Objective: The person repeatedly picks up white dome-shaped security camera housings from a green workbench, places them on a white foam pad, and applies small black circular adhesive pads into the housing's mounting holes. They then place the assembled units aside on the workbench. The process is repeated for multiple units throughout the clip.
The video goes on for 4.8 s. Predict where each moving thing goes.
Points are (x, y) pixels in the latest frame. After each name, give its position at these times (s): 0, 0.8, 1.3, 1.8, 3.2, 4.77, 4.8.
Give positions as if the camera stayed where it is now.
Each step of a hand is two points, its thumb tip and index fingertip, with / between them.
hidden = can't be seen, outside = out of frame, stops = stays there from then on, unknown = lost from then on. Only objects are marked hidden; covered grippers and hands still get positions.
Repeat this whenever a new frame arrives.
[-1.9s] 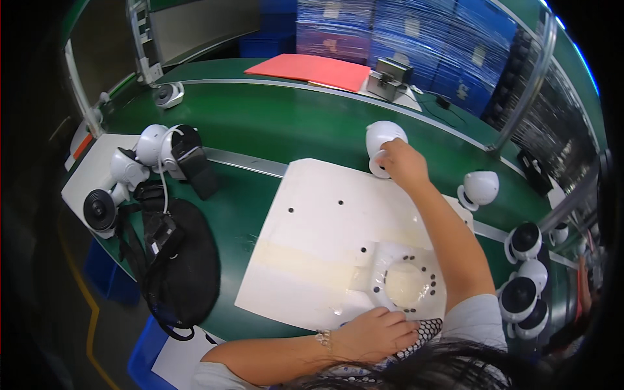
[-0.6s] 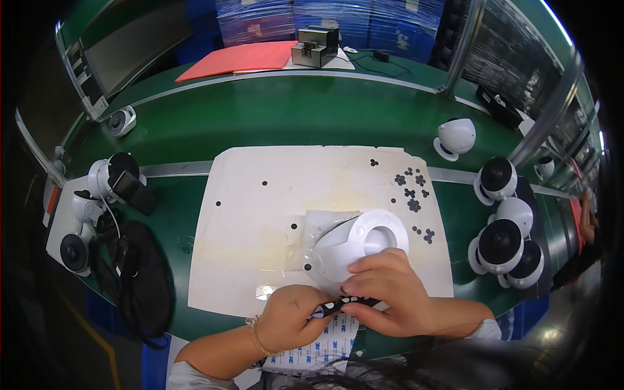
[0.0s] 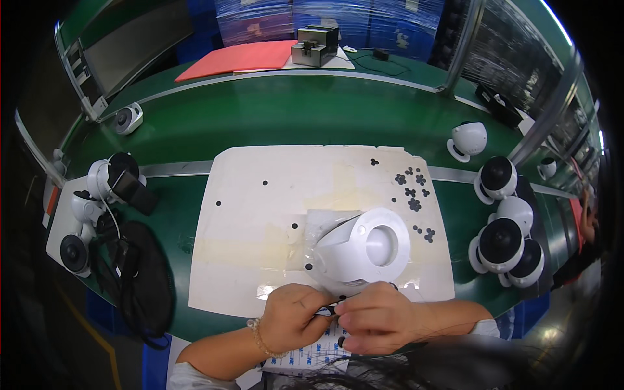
white dome security camera: (362, 249) (361, 252) (358, 255) (354, 255) stops
sheet of black adhesive pads: (330, 311) (361, 305) (360, 308) (362, 307) (357, 308) (365, 304) (365, 304)
left hand: (329, 315)/(331, 301) (336, 317)/(334, 307) (330, 321)/(331, 313) (334, 321)/(331, 312) (339, 314)/(331, 308) (344, 317)/(325, 309) (343, 317)/(324, 308)
right hand: (344, 340)/(338, 345) (404, 222)/(422, 179) (396, 230)/(407, 190) (386, 238)/(394, 198) (380, 286)/(378, 283) (402, 269)/(398, 263) (402, 269)/(398, 263)

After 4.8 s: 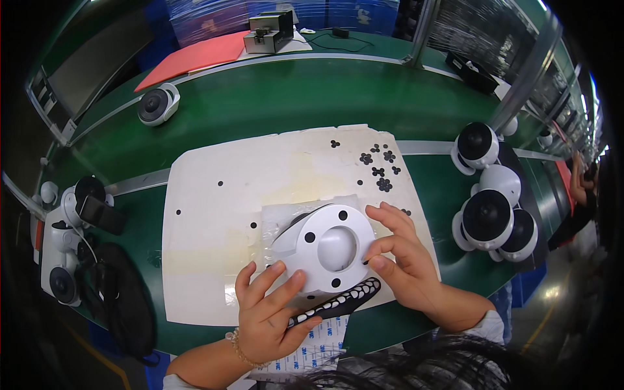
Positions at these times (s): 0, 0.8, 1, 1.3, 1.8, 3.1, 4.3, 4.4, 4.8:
white dome security camera: (326, 248) (340, 207) (357, 104) (359, 94) (476, 107) stops
white dome security camera: (158, 104) (158, 104) (158, 104) (158, 104) (158, 104) (319, 245) stops
sheet of black adhesive pads: (336, 303) (338, 308) (347, 319) (352, 317) hidden (320, 308) (304, 301) (304, 301) (299, 308)
left hand: (314, 320)/(293, 311) (317, 325)/(305, 318) (315, 337)/(313, 325) (315, 335)/(319, 327) (329, 330)/(341, 317) (298, 321)/(310, 299) (286, 306)/(283, 292) (285, 306)/(281, 295) (293, 310)/(292, 295)
right hand: (370, 263)/(366, 257) (394, 179)/(381, 180) (376, 128)/(377, 123) (350, 128)/(348, 127) (208, 128)/(207, 120) (362, 225)/(351, 217) (373, 282)/(365, 277) (373, 283)/(364, 281) (341, 314)/(326, 317)

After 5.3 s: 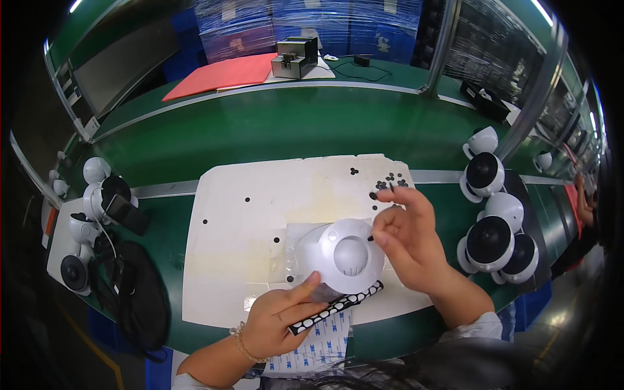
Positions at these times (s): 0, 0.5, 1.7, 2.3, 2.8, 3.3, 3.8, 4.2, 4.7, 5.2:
white dome security camera: (338, 257) (338, 261) (330, 258) (332, 258) (335, 258) (337, 258) (338, 259) (339, 259) (386, 154) (421, 134)
sheet of black adhesive pads: (335, 308) (337, 317) (330, 316) (329, 318) (328, 316) (333, 312) (334, 313) (333, 313) (348, 317) (351, 318)
left hand: (308, 323)/(322, 305) (311, 326)/(322, 313) (301, 327)/(325, 309) (310, 321)/(322, 308) (311, 320)/(323, 306) (302, 324)/(319, 308) (308, 324)/(319, 307) (309, 322)/(320, 306) (319, 329)/(337, 315) (340, 340)/(346, 332)
right hand: (384, 238)/(388, 193) (373, 240)/(374, 196) (353, 264)/(340, 248) (354, 291)/(353, 290) (357, 300)/(354, 285) (357, 319)/(359, 314) (377, 279)/(375, 273) (383, 277)/(388, 245) (401, 165)/(397, 158) (249, 167)/(245, 164)

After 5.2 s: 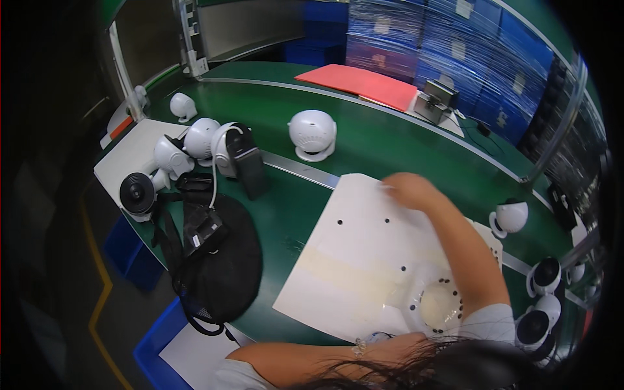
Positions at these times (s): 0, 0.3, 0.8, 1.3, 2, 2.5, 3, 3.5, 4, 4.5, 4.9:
white dome security camera: (312, 134) (321, 136) (428, 208) (461, 301) (455, 300) (455, 300) (455, 300) (455, 300) (455, 300) (450, 308) (449, 309)
sheet of black adhesive pads: (442, 354) (442, 355) (442, 357) (430, 339) (428, 341) (427, 341) (421, 341) (431, 339) (434, 349) stops
left hand: (418, 370)/(424, 365) (397, 380)/(407, 374) (409, 371)/(428, 360) (413, 341)/(416, 331) (413, 344)/(405, 335) (417, 347)/(415, 341) (417, 345)/(413, 338) (407, 348)/(414, 338) (399, 356)/(422, 346) (407, 352)/(424, 348) (410, 353)/(424, 350)
right hand: (391, 191)/(385, 184) (296, 171)/(306, 156) (449, 192)/(444, 191) (482, 302)/(473, 293) (453, 345)/(464, 333) (442, 364)/(450, 360) (446, 350)/(451, 349) (441, 370)/(444, 367) (445, 375)/(443, 372) (487, 298)/(508, 260) (484, 302)/(505, 271)

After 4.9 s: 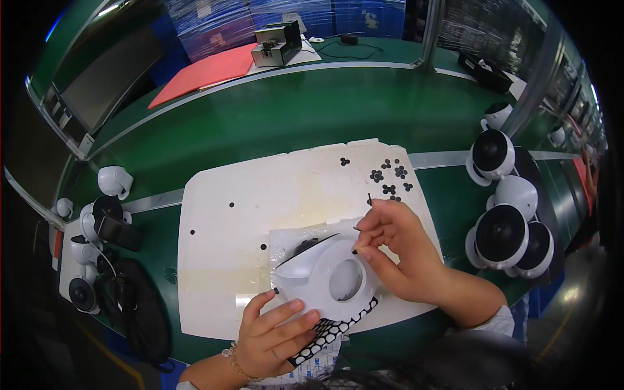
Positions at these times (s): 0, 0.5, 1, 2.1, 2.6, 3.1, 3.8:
sheet of black adhesive pads: (331, 331) (328, 327) (330, 327) (327, 330) (330, 327) (310, 340) (338, 321)
right hand: (367, 253)/(365, 205) (364, 254)/(377, 198) (340, 264)/(337, 217) (352, 306)/(350, 301) (347, 339)/(342, 322) (336, 339)/(329, 342) (374, 290)/(371, 284)

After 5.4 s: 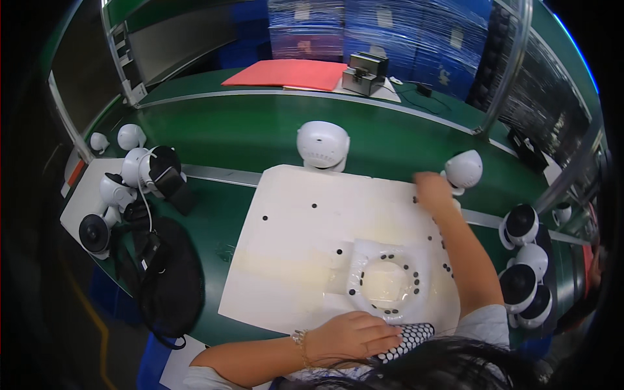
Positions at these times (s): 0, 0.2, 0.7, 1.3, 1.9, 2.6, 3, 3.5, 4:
white dome security camera: (323, 145) (328, 146) (407, 172) (408, 278) stops
sheet of black adhesive pads: (406, 340) (400, 340) (403, 342) (378, 319) (377, 323) (380, 319) (373, 325) (381, 329) (391, 330)
left hand: (372, 349)/(400, 338) (372, 346)/(396, 337) (375, 346)/(399, 340) (364, 325)/(364, 314) (361, 329)/(361, 319) (361, 327)/(364, 317) (365, 332)/(363, 321) (367, 334)/(358, 327) (364, 337)/(375, 330)
right hand: (415, 187)/(416, 183) (319, 194)/(325, 172) (426, 165)/(422, 162) (436, 306)/(451, 276) (427, 321)/(431, 311) (424, 324)/(434, 320) (411, 331)/(418, 324) (411, 344)/(423, 332) (436, 298)/(447, 285)

